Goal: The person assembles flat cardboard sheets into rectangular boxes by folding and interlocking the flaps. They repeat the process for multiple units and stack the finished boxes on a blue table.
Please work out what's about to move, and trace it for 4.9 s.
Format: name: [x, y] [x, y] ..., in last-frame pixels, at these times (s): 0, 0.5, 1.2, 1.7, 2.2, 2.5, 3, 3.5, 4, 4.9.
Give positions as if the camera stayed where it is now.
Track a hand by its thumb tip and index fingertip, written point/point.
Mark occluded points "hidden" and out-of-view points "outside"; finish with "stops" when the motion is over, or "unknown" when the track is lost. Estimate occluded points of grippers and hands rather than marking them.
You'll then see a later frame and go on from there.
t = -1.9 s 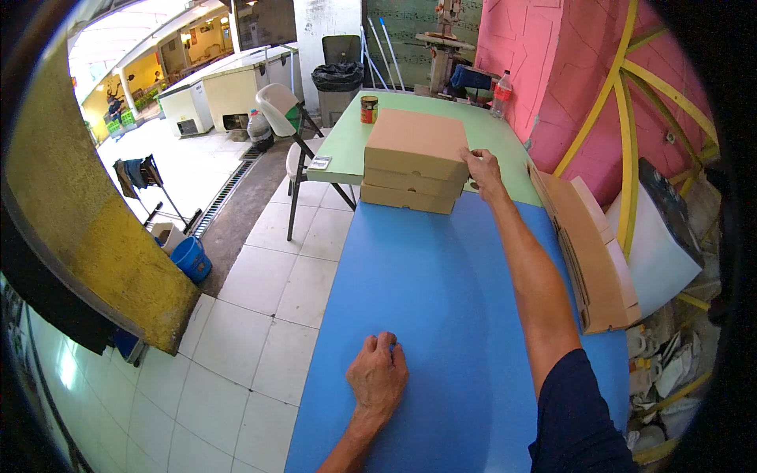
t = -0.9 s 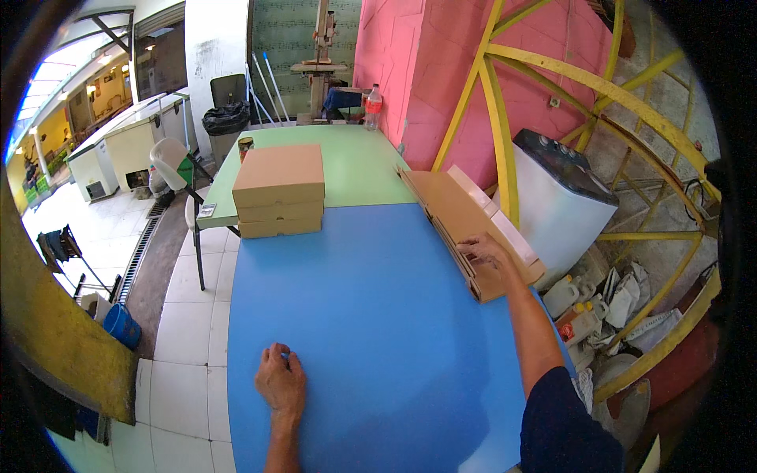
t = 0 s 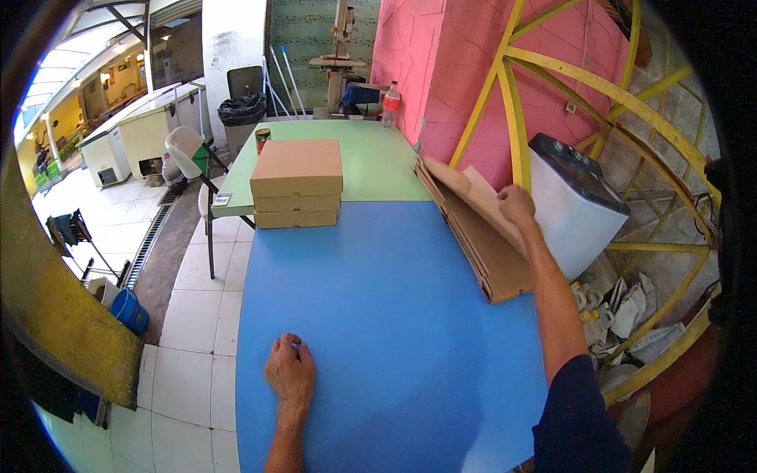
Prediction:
brown cardboard box blank: [475, 203] [550, 190] hidden outside outside outside hidden outside hidden hidden
right hand: [503, 204]/[501, 199] [580, 144]/[569, 135] unknown

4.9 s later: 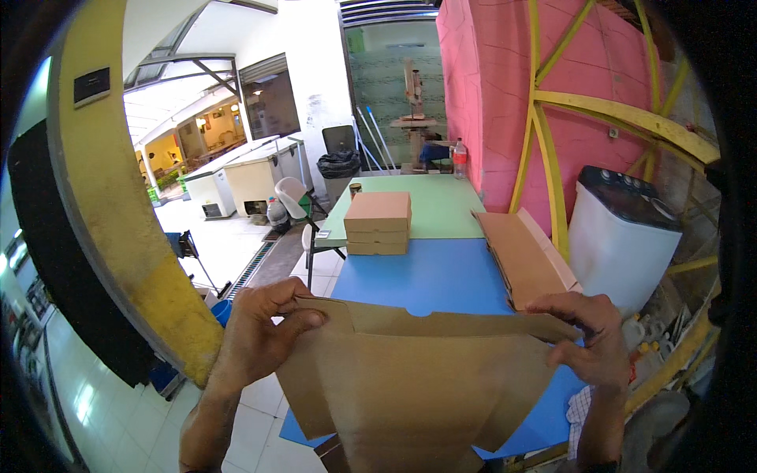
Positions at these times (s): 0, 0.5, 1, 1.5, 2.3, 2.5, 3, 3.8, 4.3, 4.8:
brown cardboard box blank: [405, 414] [423, 398] [428, 399] [433, 394] [431, 402] [433, 399] [421, 391] [419, 385] [413, 381] [417, 371]
left hand: [319, 317]/[308, 316] [308, 287]/[303, 312] [308, 294]/[306, 311] [333, 326]/[359, 326] [342, 341]/[359, 360] [351, 345]/[377, 352] [347, 346]/[366, 346] [364, 374]/[371, 371] [363, 376]/[365, 372] [362, 366]/[370, 367]
right hand: [541, 347]/[532, 316] [510, 325]/[505, 279] [499, 281]/[495, 287] [524, 250]/[507, 257] [512, 329]/[502, 348] [516, 330]/[507, 350] [491, 332]/[484, 350] [476, 350]/[468, 354] [465, 367]/[468, 364] [470, 364]/[468, 355]

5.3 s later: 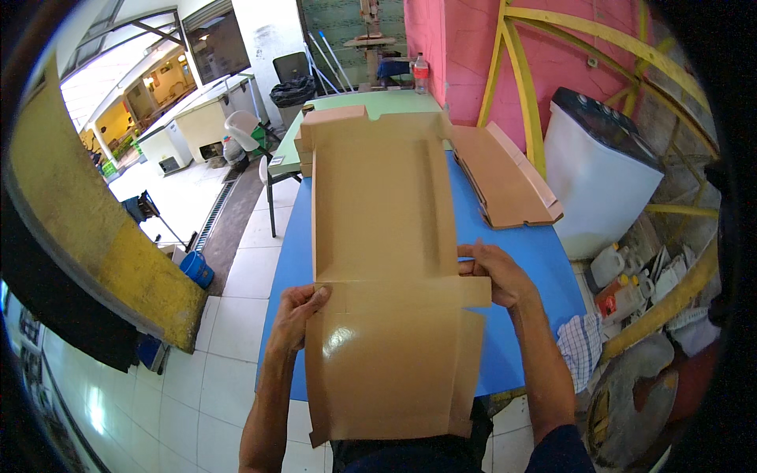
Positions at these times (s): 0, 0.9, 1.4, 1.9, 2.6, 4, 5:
brown cardboard box blank: [386, 280] [390, 311] [400, 320] [406, 315] [389, 311] [390, 289] [396, 289]
left hand: [326, 289]/[335, 297] [331, 297]/[345, 309] [341, 328]/[353, 336] [343, 351]/[358, 363] [338, 371]/[352, 387] [339, 377]/[353, 388] [354, 401]/[362, 416]
right hand: [459, 257]/[445, 262] [438, 296]/[438, 304] [462, 304]/[447, 319] [463, 323]/[454, 334] [452, 373]/[452, 385] [459, 358]/[447, 365] [461, 386]/[456, 389]

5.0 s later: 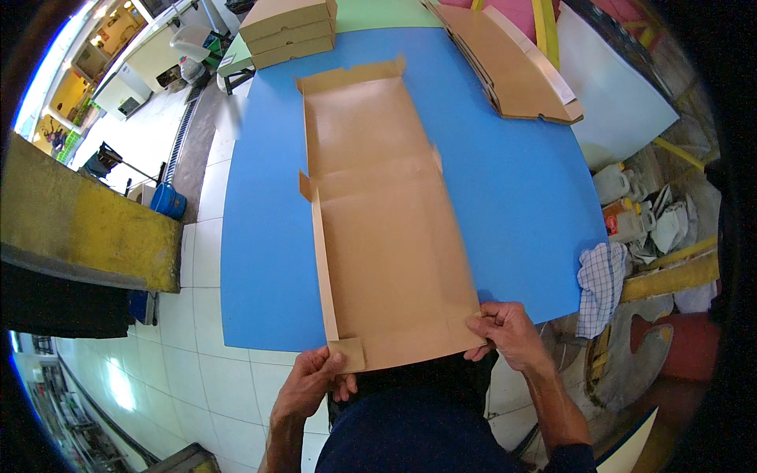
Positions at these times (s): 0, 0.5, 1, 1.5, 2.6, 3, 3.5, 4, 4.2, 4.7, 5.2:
brown cardboard box blank: [378, 193] [379, 183] [382, 226] [519, 391] [388, 324] [403, 333] [405, 407] [383, 456] [294, 396] [246, 183] [328, 214]
left hand: [336, 345]/[349, 362] [361, 350]/[372, 364] [551, 358]/[618, 265] unknown
right hand: [467, 323]/[459, 322] [485, 326]/[480, 297] [573, 290]/[576, 250] unknown

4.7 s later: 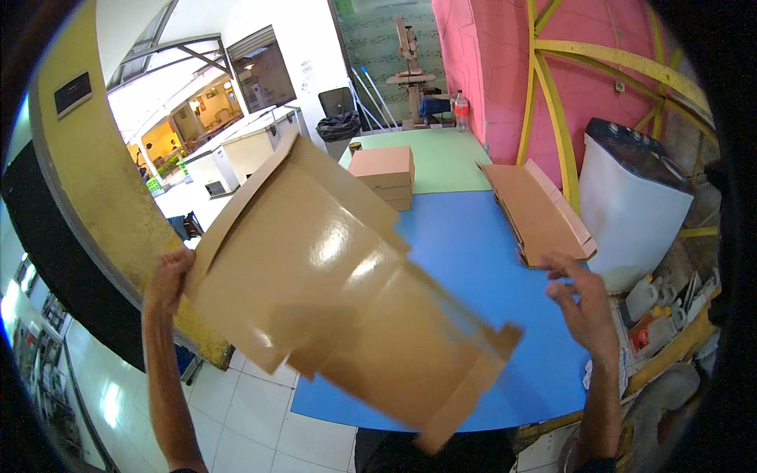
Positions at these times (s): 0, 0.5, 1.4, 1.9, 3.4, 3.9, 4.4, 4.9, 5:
brown cardboard box blank: [349, 302] [398, 335] [410, 345] [428, 348] [429, 349] [406, 353] [453, 325] [435, 305] [433, 306]
left hand: [196, 256]/[201, 268] [278, 363]/[274, 358] [486, 384]/[492, 377] [518, 375]/[504, 379] [515, 371]/[512, 375] [509, 379]/[513, 371] [443, 446]/[449, 428] [467, 427]/[466, 421] [460, 433]/[459, 425]
right hand: [546, 290]/[547, 264] [511, 385]/[516, 365] [515, 388]/[527, 358] [505, 381]/[523, 368] [515, 377]/[528, 366] [547, 375]/[560, 361] [532, 393]/[543, 369] [475, 402]/[481, 392] [475, 402]/[479, 394]

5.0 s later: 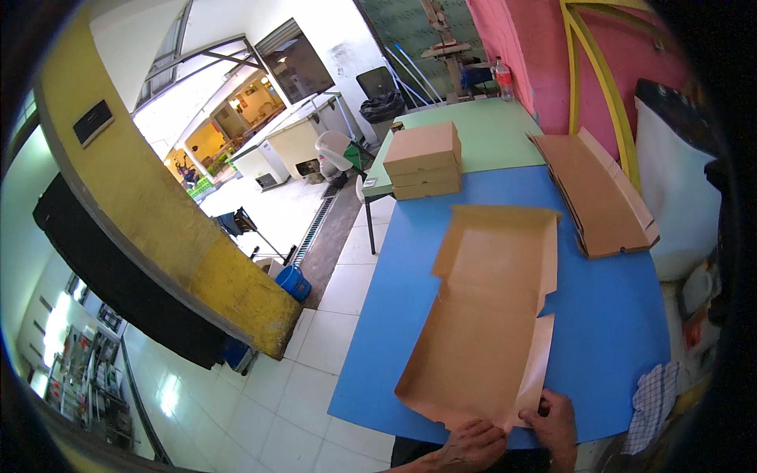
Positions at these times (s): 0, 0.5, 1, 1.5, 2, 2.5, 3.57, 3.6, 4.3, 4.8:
brown cardboard box blank: [487, 305] [485, 303] [490, 305] [493, 302] [493, 304] [488, 302] [438, 365] [440, 366] [455, 359] [476, 355]
left hand: [502, 447]/[502, 439] [511, 408]/[505, 409] [499, 409]/[493, 412] [499, 409]/[495, 408] [497, 418]/[496, 412] [484, 406]/[476, 399] [443, 426]/[466, 421] [442, 427]/[465, 422] [516, 413]/[528, 400] [567, 388]/[557, 390]
right hand: [522, 414]/[528, 404] [513, 409]/[525, 396] [507, 412]/[520, 392] [505, 408]/[519, 390] [507, 411]/[519, 389] [486, 429]/[497, 398] [561, 406]/[556, 402] [560, 408]/[557, 402] [558, 414]/[570, 382] [544, 395]/[568, 380]

